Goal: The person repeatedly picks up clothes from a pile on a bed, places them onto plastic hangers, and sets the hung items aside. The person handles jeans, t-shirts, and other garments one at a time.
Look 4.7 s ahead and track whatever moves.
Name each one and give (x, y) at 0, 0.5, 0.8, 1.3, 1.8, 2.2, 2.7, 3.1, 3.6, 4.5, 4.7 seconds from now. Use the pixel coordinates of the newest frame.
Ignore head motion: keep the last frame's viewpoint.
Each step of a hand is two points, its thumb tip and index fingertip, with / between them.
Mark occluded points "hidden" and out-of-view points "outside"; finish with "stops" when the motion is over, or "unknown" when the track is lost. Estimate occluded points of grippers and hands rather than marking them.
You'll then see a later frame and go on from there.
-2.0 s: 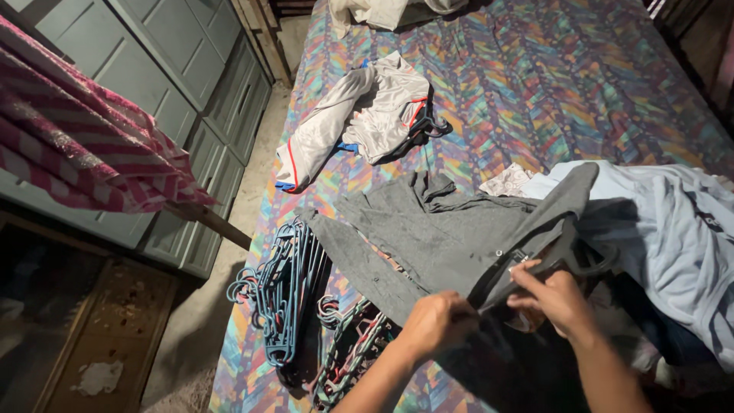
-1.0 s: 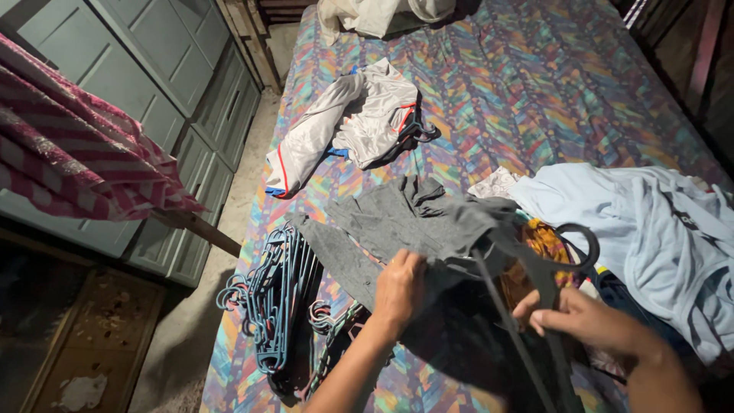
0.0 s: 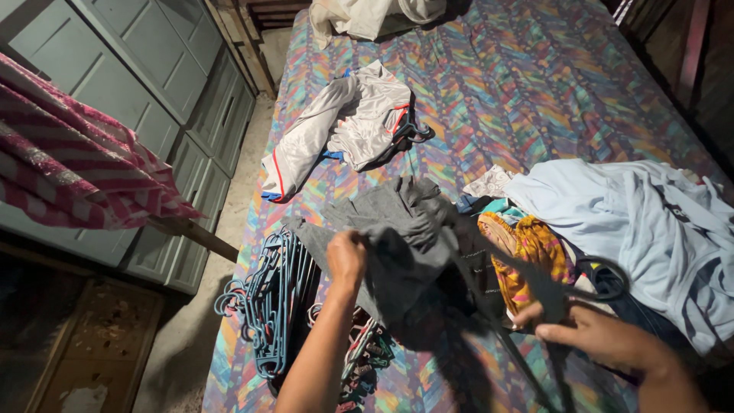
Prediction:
gray long-sleeved garment: (390, 235) (392, 233) (392, 233) (392, 233) (392, 233) (392, 233) (392, 233) (395, 240) (390, 243) (396, 250) (390, 255)
black plastic hanger: (548, 304) (472, 288) (371, 291) (274, 298) (276, 293) (276, 296) (266, 292) (249, 302) stops
left hand: (367, 242)/(368, 234) (369, 280)/(351, 250) (313, 326)/(312, 314) (262, 339)/(262, 331) (259, 323)/(257, 317) (254, 321)/(250, 316) (260, 307)/(247, 298) (316, 290)/(309, 276) (370, 310)/(364, 288) (394, 305)/(387, 280) (406, 323)/(406, 284)
right hand: (539, 334)/(520, 320) (454, 293)/(450, 277) (379, 283)/(376, 269) (297, 313)/(304, 281) (286, 323)/(291, 308) (289, 316)/(292, 300) (373, 279)/(384, 245) (397, 289)/(397, 281) (402, 301)/(407, 294) (468, 274)/(458, 275) (457, 296)/(446, 300)

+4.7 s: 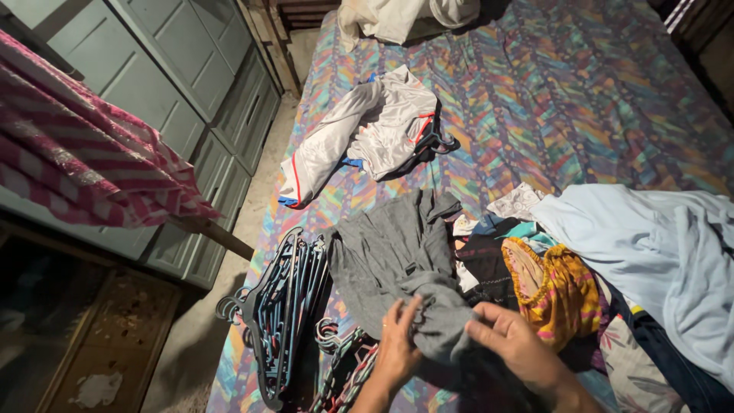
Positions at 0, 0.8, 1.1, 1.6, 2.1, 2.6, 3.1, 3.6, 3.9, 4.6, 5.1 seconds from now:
gray long-sleeved garment: (401, 270) (407, 289) (468, 348) (710, 227) (706, 270) (689, 265) stops
white jersey with red trim: (376, 126) (376, 126) (376, 126) (376, 126) (376, 126) (376, 126) (376, 126) (376, 126) (383, 126) (381, 129) (368, 173)
blue plastic hanger: (432, 138) (432, 138) (432, 138) (432, 138) (432, 138) (432, 138) (432, 138) (432, 138) (432, 138) (430, 134) (438, 224)
left hand: (414, 346)/(416, 304) (395, 358)/(395, 346) (381, 305)/(405, 306) (577, 129)/(575, 128) (496, 265)/(494, 269) (403, 249)/(405, 252) (379, 209)/(379, 210) (380, 174)/(377, 172) (386, 159)/(383, 151) (395, 152)/(392, 143) (405, 245)/(409, 236)
right hand: (470, 326)/(458, 329) (445, 364)/(428, 350) (540, 377)/(508, 340) outside outside (504, 254)/(510, 235) (455, 249)/(463, 219) (455, 246)/(460, 224) (452, 242)/(459, 220) (449, 245)/(458, 222) (452, 229)/(430, 238)

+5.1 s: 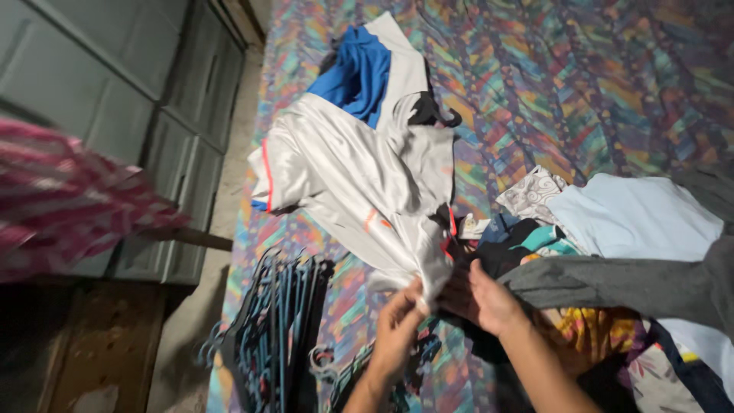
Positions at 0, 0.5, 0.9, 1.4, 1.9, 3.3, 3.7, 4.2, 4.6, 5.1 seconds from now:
white jersey with red trim: (367, 189) (440, 335) (434, 340) (425, 330) (416, 314) (437, 217) outside outside (684, 290) (684, 290)
blue plastic hanger: (456, 247) (532, 295) (536, 367) (519, 356) (577, 407) hidden hidden outside outside outside
left hand: (424, 306)/(427, 287) outside outside outside outside (624, 301)/(628, 288) outside outside outside outside
right hand: (478, 262)/(450, 269) (532, 323)/(524, 315) (546, 411)/(536, 408) (532, 353)/(526, 349) outside (631, 380)/(624, 385) outside outside outside outside

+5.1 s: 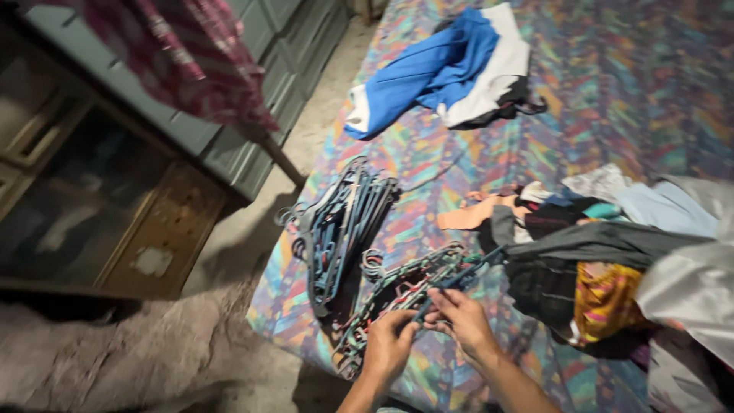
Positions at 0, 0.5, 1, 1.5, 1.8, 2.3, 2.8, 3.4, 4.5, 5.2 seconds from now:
blue plastic hanger: (442, 293) (372, 286) (401, 254) (341, 236) (314, 222) (321, 213) (320, 214) (321, 212) hidden hidden
blue and white T-shirt: (447, 71) (447, 71) (447, 71) (447, 71) (447, 71) (447, 71) (447, 71) (447, 71) (462, 61) (488, 60)
black plastic hanger: (518, 94) (518, 94) (518, 94) (518, 94) (518, 94) (518, 94) (518, 94) (518, 94) (518, 94) (526, 138)
left hand: (416, 325)/(415, 314) (370, 278)/(372, 275) (375, 246)/(381, 245) (347, 259)/(343, 249) (308, 254)/(303, 250) (315, 242)/(310, 241) (319, 242)/(308, 239) (408, 171)/(400, 165) (468, 127)/(466, 127) (507, 152)/(510, 147)
right hand: (439, 298)/(430, 297) (400, 314)/(381, 280) (451, 253)/(438, 237) (450, 217)/(447, 210) (419, 247)/(415, 241) (418, 265)/(411, 263) (430, 269)/(424, 267) (498, 224)/(503, 212) (524, 225)/(532, 219) (533, 179)/(522, 187)

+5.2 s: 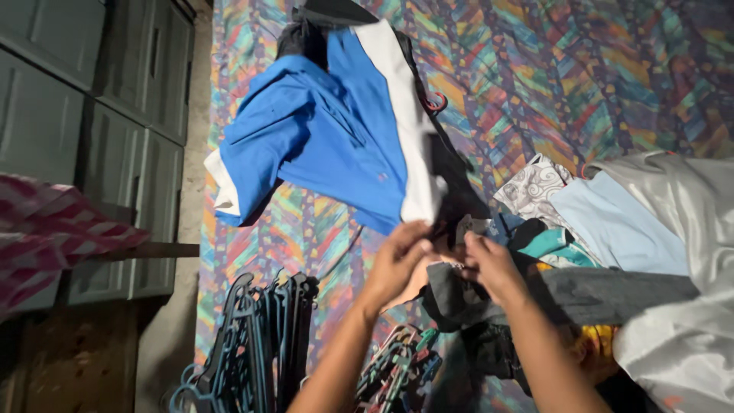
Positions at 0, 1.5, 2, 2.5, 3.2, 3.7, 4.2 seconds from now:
blue and white T-shirt: (344, 138) (422, 354) (416, 343) (416, 330) (424, 323) (418, 301) (421, 288)
black plastic hanger: (442, 195) outside outside (525, 312) outside (549, 378) (567, 341)
left hand: (426, 245)/(427, 227) outside outside outside outside outside outside
right hand: (470, 238)/(459, 242) outside/(509, 412) outside outside/(521, 394) outside (527, 404)/(516, 398) (548, 384)/(539, 384)

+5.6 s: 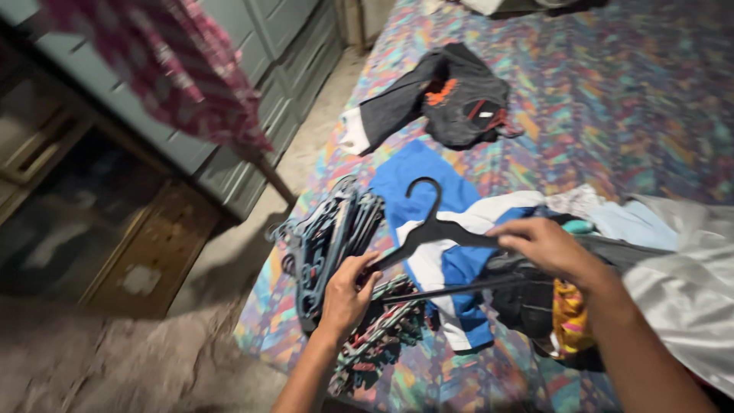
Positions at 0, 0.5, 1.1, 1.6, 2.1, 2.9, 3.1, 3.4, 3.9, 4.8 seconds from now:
blue and white T-shirt: (453, 229) (453, 229) (453, 229) (453, 229) (443, 199) (662, 242) outside outside outside outside
black plastic hanger: (436, 239) (291, 236) (297, 235) (298, 235) (309, 229) stops
bunch of pastel clip hangers: (384, 327) (384, 327) (384, 327) (384, 327) (384, 327) (384, 327) (384, 327) (384, 327) (384, 327) (403, 296)
left hand: (380, 275)/(374, 256) (291, 282)/(281, 272) (295, 279)/(285, 269) (302, 281)/(288, 272) (350, 265)/(344, 256) (561, 191)/(544, 172) (710, 185)/(664, 151) (723, 281)/(678, 250) (517, 271)/(508, 262) (373, 329)/(356, 317)
right hand: (499, 240)/(491, 228) (369, 256)/(363, 238) (366, 264)/(363, 251) (414, 280)/(436, 260) (478, 226)/(478, 217) outside outside outside (690, 312)/(709, 299) (462, 315)/(460, 308)

